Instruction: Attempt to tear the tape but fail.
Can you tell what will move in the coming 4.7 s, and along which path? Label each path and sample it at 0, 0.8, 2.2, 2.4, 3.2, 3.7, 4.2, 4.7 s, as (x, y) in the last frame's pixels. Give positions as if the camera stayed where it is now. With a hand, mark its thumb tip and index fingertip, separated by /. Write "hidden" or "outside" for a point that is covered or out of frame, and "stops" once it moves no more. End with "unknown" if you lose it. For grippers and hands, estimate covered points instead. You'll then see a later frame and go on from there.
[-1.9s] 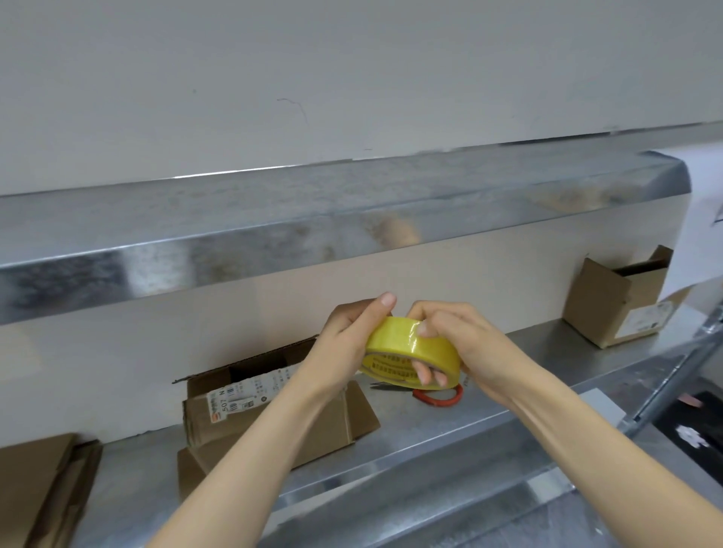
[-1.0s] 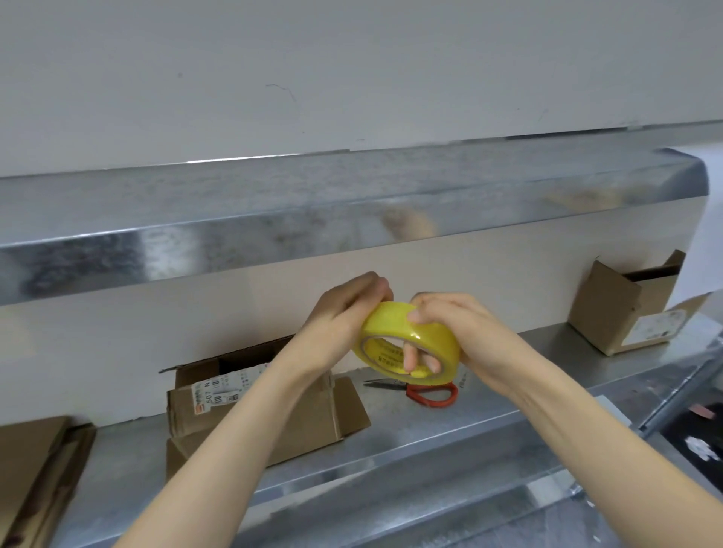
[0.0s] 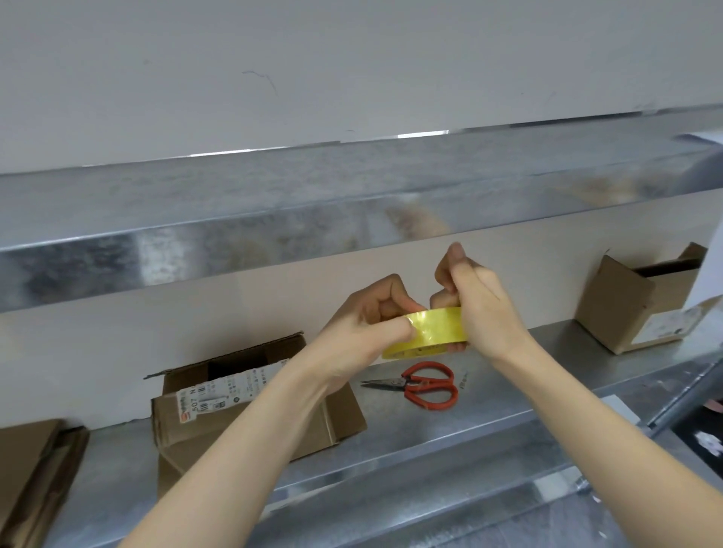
yellow tape roll: (428, 332) (429, 329) (412, 339) (408, 341) (385, 348) (377, 355) (399, 309) (428, 349)
left hand: (413, 332)/(414, 323) (417, 326)/(417, 321) (412, 307)/(404, 311) (388, 291)/(381, 327) (378, 306)/(372, 330) (362, 294)/(359, 326) (393, 323)/(378, 324) (402, 355)/(430, 354)
right hand: (449, 241)/(446, 287) (445, 238)/(448, 283) (420, 312)/(429, 346) (436, 320)/(438, 350) (388, 333)/(388, 362) (373, 354)/(367, 358) (388, 313)/(385, 292) (441, 261)/(435, 273)

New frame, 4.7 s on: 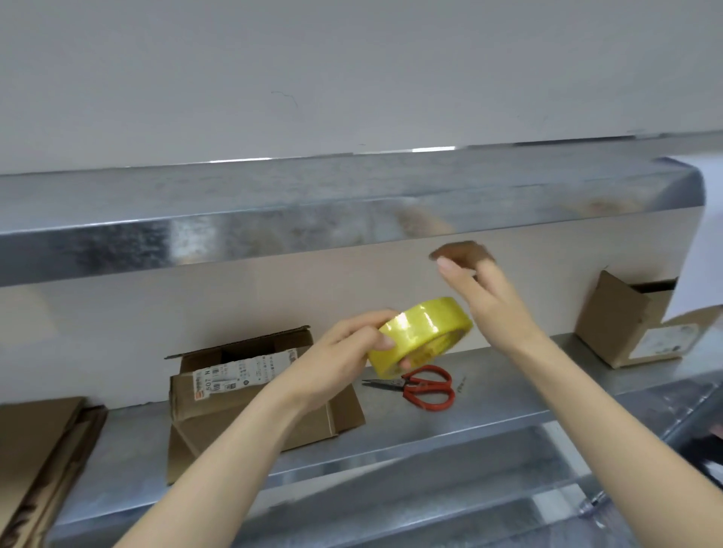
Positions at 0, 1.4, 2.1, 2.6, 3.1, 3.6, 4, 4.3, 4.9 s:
yellow tape roll: (419, 337) (395, 339) (388, 342) (376, 348) (364, 347) (359, 346) (358, 346) (353, 341) (358, 337)
left hand: (396, 341)/(421, 342) (387, 287)/(369, 304) (381, 285)/(352, 307) (367, 288)/(338, 309) (355, 287)/(329, 307) (362, 290)/(327, 306) (354, 288)/(319, 306) (343, 287)/(318, 307) (347, 319)/(342, 312)
right hand: (435, 260)/(431, 272) (406, 315)/(394, 343) (398, 318)/(385, 351) (387, 321)/(364, 348) (371, 316)/(354, 352) (361, 324)/(349, 346) (360, 335)/(342, 345) (363, 341)/(339, 342) (352, 311)/(354, 326)

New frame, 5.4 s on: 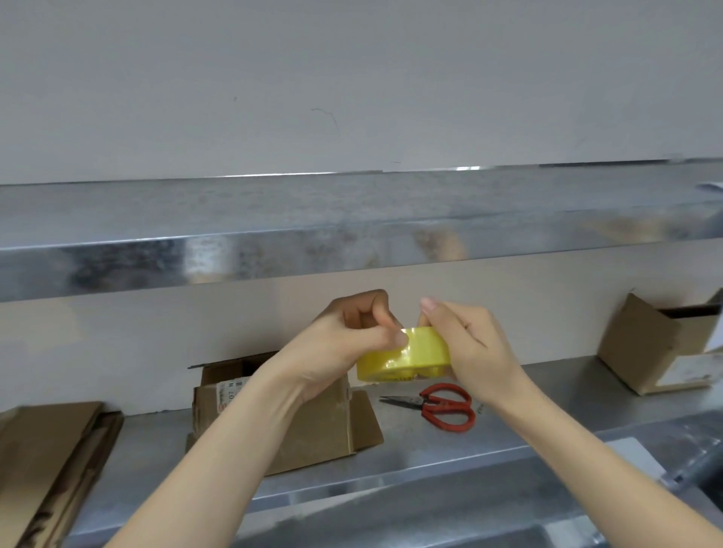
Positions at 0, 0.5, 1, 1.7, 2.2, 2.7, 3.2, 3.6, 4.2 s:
yellow tape roll: (407, 354) (420, 346) (432, 345) (440, 344) (445, 342) (435, 345) (434, 353) (436, 352) (454, 362)
left hand: (409, 344)/(391, 340) (414, 339)/(420, 335) (416, 337)/(436, 332) (427, 338)/(440, 333) (417, 333)/(450, 326) (429, 301)/(440, 318) (418, 322)/(441, 323) (427, 346)/(450, 340) (444, 342)/(450, 334)
right hand: (426, 296)/(431, 344) (453, 294)/(450, 342) (460, 289)/(453, 336) (465, 288)/(463, 338) (466, 286)/(471, 334) (429, 326)/(436, 362) (461, 345)/(459, 374) (459, 348)/(471, 368) (465, 339)/(490, 363)

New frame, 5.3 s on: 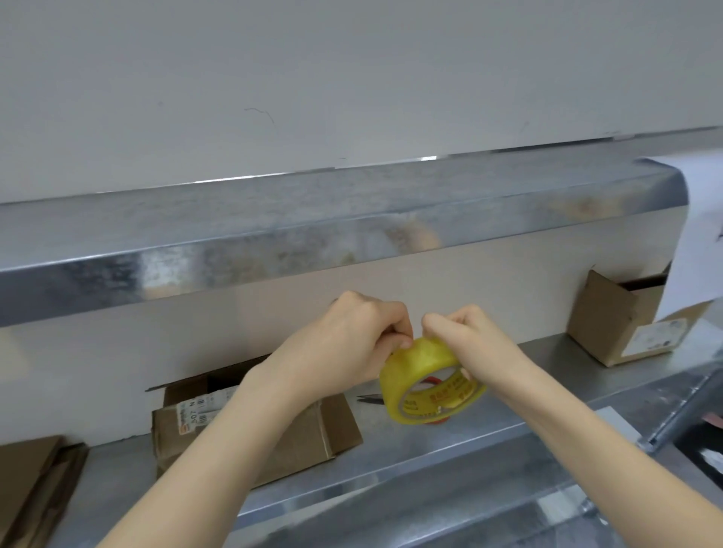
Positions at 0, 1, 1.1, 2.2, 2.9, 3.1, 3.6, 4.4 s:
yellow tape roll: (433, 381) (396, 358) (392, 359) (360, 353) (309, 402) (323, 413) (427, 387) (481, 376)
left hand: (409, 335)/(406, 342) (379, 310)/(387, 342) (380, 315)/(371, 345) (351, 299)/(358, 332) (300, 359)/(298, 381) (321, 377)/(306, 402) (442, 309)/(441, 367) (481, 292)/(458, 357)
right hand: (420, 330)/(446, 346) (399, 332)/(412, 360) (405, 340)/(406, 366) (383, 342)/(373, 359) (331, 382)/(338, 403) (345, 388)/(349, 411) (431, 359)/(430, 393) (498, 362)/(481, 383)

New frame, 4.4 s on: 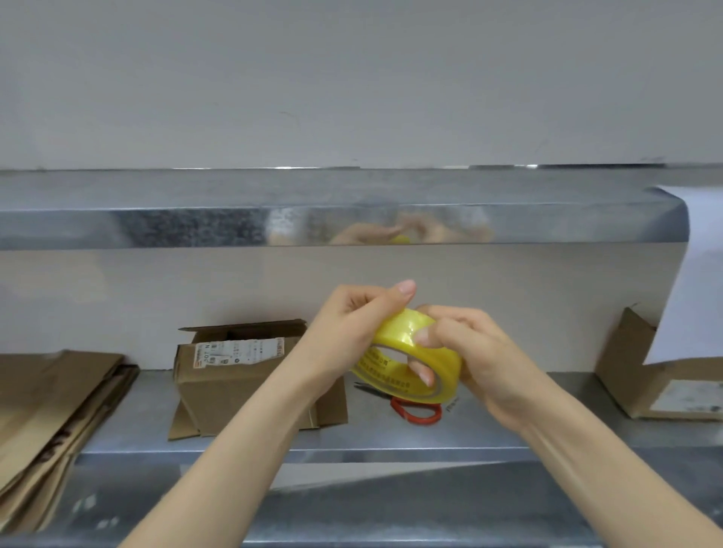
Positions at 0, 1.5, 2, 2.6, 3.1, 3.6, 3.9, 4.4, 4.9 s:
yellow tape roll: (406, 356) (429, 374) (439, 371) (440, 383) (451, 372) (449, 365) (463, 368) (464, 373) (462, 375)
left hand: (421, 284)/(394, 338) (427, 307)/(429, 372) (427, 308)/(419, 347) (446, 322)/(410, 350) (434, 313)/(423, 337) (432, 322)/(417, 348) (441, 341)/(436, 357) (442, 359)/(442, 359) (444, 364)/(435, 362)
right hand: (414, 343)/(410, 366) (446, 346)/(433, 383) (463, 363)/(439, 374) (463, 381)/(448, 393) (482, 369)/(465, 379) (492, 360)/(464, 367) (492, 362)/(480, 372) (500, 374)/(478, 378) (496, 372)/(476, 378)

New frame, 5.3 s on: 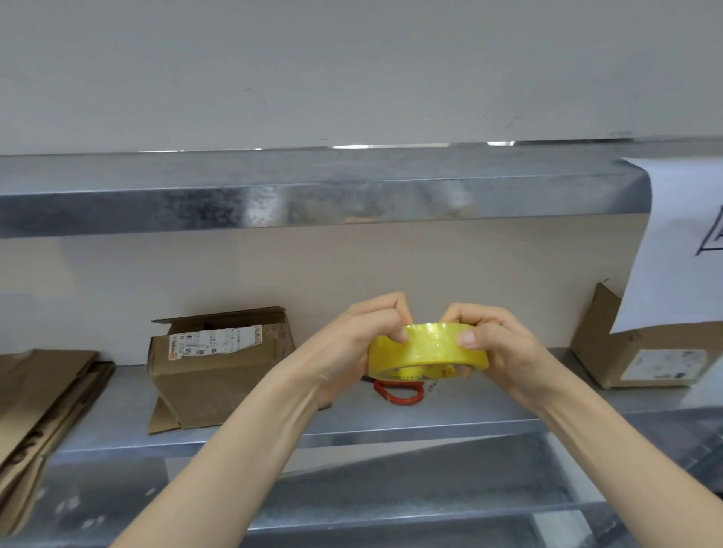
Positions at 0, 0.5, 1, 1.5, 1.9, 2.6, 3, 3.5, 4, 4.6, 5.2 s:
yellow tape roll: (427, 351) (402, 340) (372, 333) (382, 320) (387, 328) (414, 333) (430, 332) (433, 343) (452, 334) (424, 349) (423, 376)
left hand: (407, 342)/(398, 336) (396, 315)/(380, 325) (357, 320)/(345, 318) (354, 303)/(375, 280) (366, 302)/(364, 297) (394, 298)/(391, 303) (414, 306)/(412, 297) (418, 300)/(414, 310) (439, 346)/(449, 295) (435, 376)/(415, 318) (413, 421)/(408, 339)
right hand: (465, 347)/(444, 350) (417, 295)/(434, 321) (377, 295)/(407, 321) (386, 270)/(404, 296) (389, 280)/(419, 307) (416, 276)/(438, 307) (436, 275)/(448, 303) (435, 287)/(475, 324) (460, 284)/(482, 318) (433, 341)/(440, 369) (430, 347)/(437, 389)

